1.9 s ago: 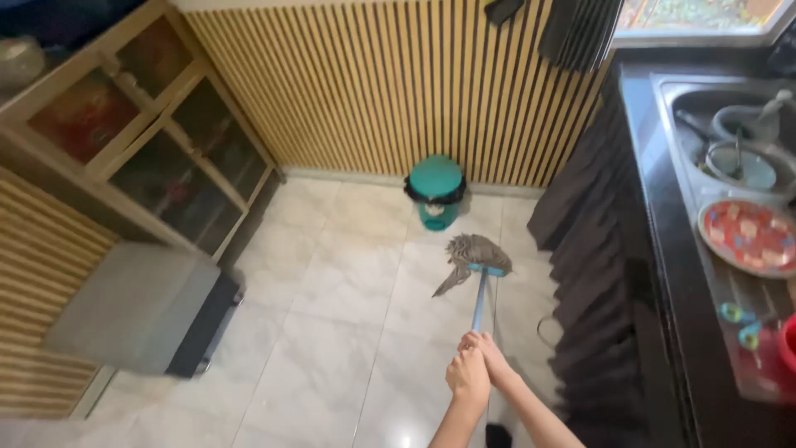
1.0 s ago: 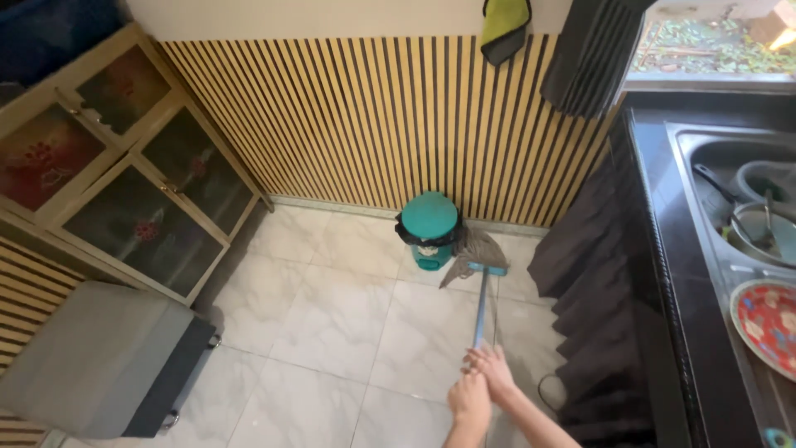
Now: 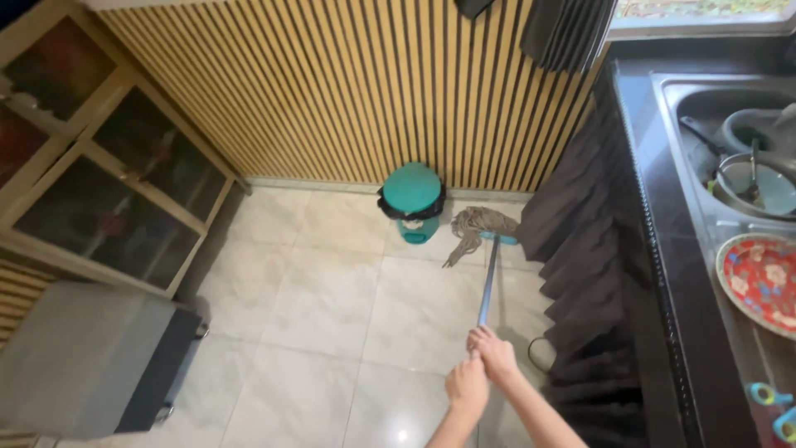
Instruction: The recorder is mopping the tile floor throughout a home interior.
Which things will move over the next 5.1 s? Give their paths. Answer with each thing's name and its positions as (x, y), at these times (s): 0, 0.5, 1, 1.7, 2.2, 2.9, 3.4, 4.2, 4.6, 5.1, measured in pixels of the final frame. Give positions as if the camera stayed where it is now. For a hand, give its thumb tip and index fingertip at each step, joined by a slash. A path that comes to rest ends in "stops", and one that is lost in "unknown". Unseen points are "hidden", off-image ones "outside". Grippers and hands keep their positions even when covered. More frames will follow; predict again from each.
grey string mop with blue handle: (496, 239) (520, 248) (532, 345) (535, 218) (509, 296) (536, 336) (530, 326) (332, 406) (311, 333) (338, 247)
left hand: (476, 364)/(476, 357) (540, 332)/(532, 326) (484, 395)/(481, 417) (533, 276)/(528, 291) (486, 356)/(474, 369) outside (528, 435)/(519, 442) outside (327, 409)/(322, 427) (374, 326)/(374, 338)
right hand: (475, 352)/(471, 347) (499, 303)/(507, 307) (463, 392)/(472, 398) (508, 273)/(511, 277) (460, 342)/(468, 346) (462, 414)/(472, 421) (491, 387)/(506, 399) (327, 435)/(348, 445) (321, 385)/(339, 392) (359, 323)/(368, 322)

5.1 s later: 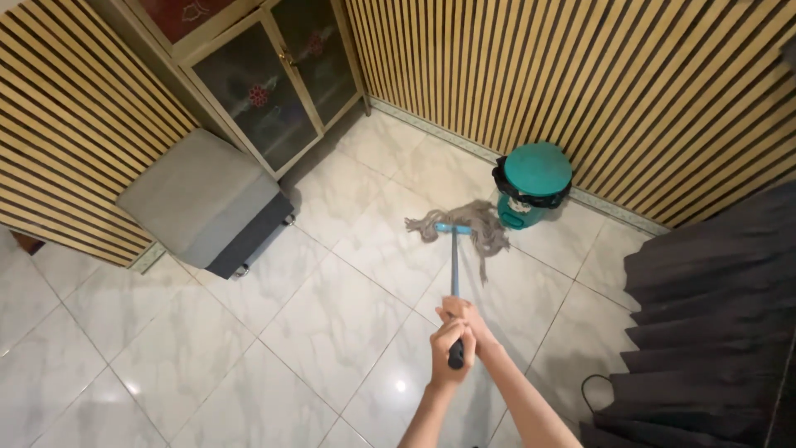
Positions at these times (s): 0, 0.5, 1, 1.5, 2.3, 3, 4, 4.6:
grey string mop with blue handle: (454, 230) (474, 252) (472, 233) (464, 196) (465, 152) (449, 199) (489, 129) (514, 139)
left hand: (467, 329)/(462, 341) (467, 327)/(457, 339) (476, 341)/(470, 353) (448, 254)/(447, 262) (451, 212)/(446, 220) (472, 264)/(467, 263) (524, 211)/(517, 203) (554, 217)/(545, 207)
right hand: (439, 311)/(450, 314) (439, 314)/(453, 320) (447, 324)/(459, 328) (428, 251)/(436, 258) (432, 231)/(437, 215) (477, 265)/(457, 257) (505, 200)/(511, 189) (561, 194)/(553, 194)

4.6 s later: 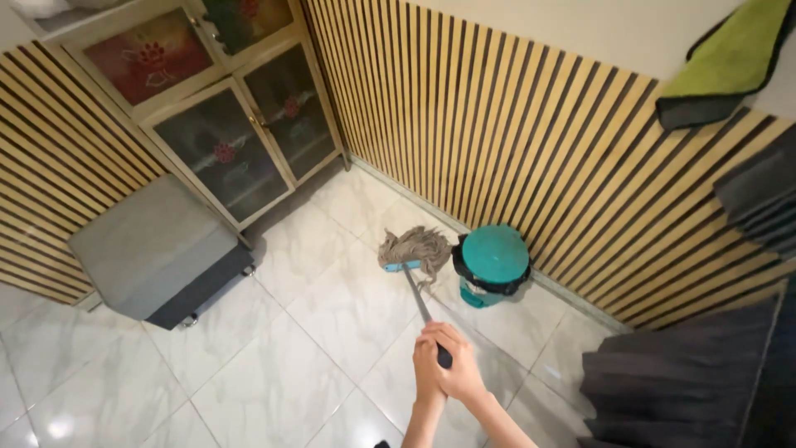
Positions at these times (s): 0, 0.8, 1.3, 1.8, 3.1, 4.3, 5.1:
grey string mop with blue handle: (404, 265) (396, 202) (395, 258) (370, 198) (375, 252) (346, 221) (337, 268)
left hand: (449, 346)/(442, 332) (456, 271)/(454, 270) (442, 299)/(437, 305) (430, 260)/(428, 261) (417, 255)/(426, 267) (399, 271)/(391, 271) (423, 308)/(420, 310)
right hand: (430, 343)/(422, 341) (447, 261)/(439, 255) (418, 297)/(412, 292) (411, 249)/(402, 245) (409, 248)/(415, 248) (375, 263)/(387, 268) (403, 310)/(405, 314)

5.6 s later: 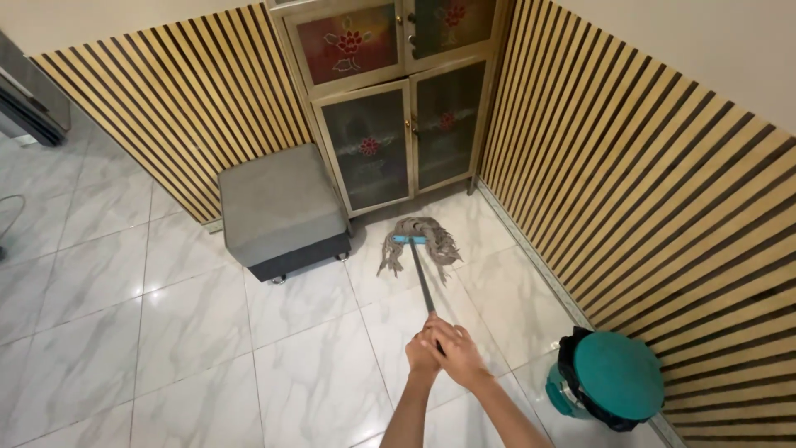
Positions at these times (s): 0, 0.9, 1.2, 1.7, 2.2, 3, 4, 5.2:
grey string mop with blue handle: (412, 240) (446, 405) (421, 446) outside (367, 367) (359, 292) outside (240, 416)
left hand: (444, 337)/(434, 314) (476, 440)/(464, 435) outside outside outside (327, 388)/(323, 372) outside outside
right hand: (423, 343)/(434, 342) outside outside outside outside (323, 385)/(324, 378) outside outside

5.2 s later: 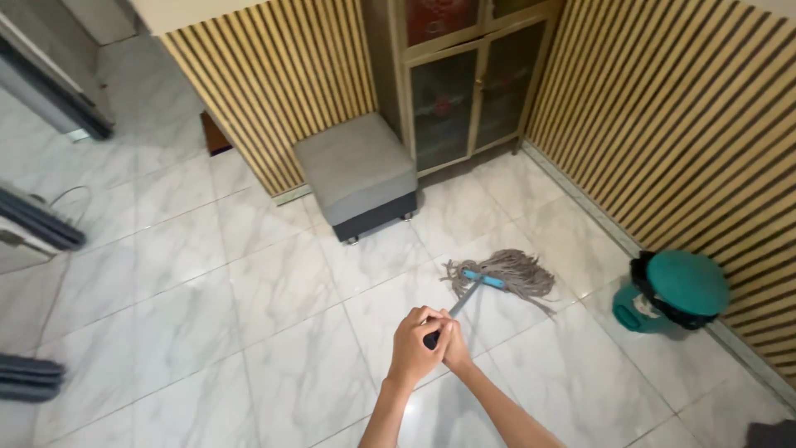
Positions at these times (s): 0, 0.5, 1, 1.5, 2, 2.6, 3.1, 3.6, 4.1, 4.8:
grey string mop with blue handle: (481, 279) (372, 313) (366, 258) (363, 230) (298, 303) (298, 254) (300, 251) (274, 371) (322, 328) (404, 257)
left hand: (451, 325)/(446, 328) (353, 399)/(349, 398) (364, 348)/(360, 347) (347, 312)/(346, 314) (253, 327)/(261, 327) (273, 340)/(275, 336) (266, 325)/(268, 328) (145, 390)/(151, 397) (220, 364)/(233, 360) (347, 353)/(350, 346)
right hand: (429, 328)/(426, 327) (346, 400)/(348, 395) (359, 356)/(359, 349) (344, 322)/(345, 318) (274, 320)/(272, 329) (283, 348)/(287, 343) (283, 329)/(289, 325) (167, 391)/(174, 392) (239, 372)/(243, 372) (355, 358)/(356, 352)

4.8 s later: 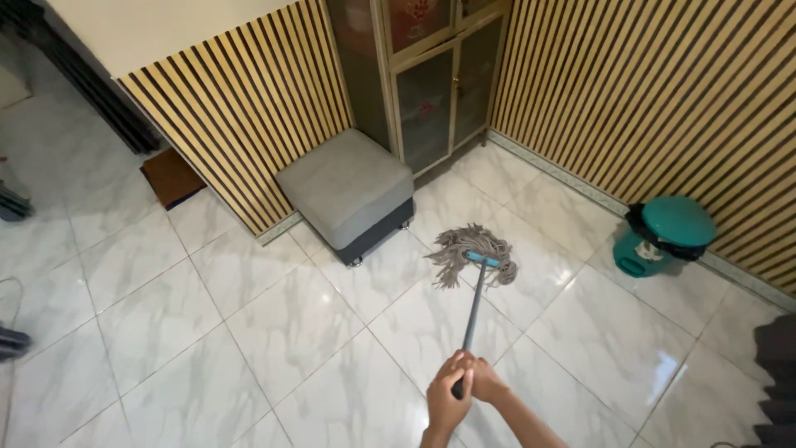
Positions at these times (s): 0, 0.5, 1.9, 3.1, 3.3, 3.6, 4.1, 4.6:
grey string mop with blue handle: (484, 260) (437, 380) (544, 283) outside outside outside (282, 349) (276, 273)
left hand: (470, 371)/(467, 364) (326, 444)/(333, 433) (512, 385)/(509, 382) outside outside outside (354, 424)/(345, 438) (315, 344)/(309, 349)
right hand: (455, 379)/(451, 372) outside/(326, 439) (497, 392)/(490, 382) outside outside (352, 424)/(344, 435) (349, 381)/(359, 383) (330, 331)/(334, 338)

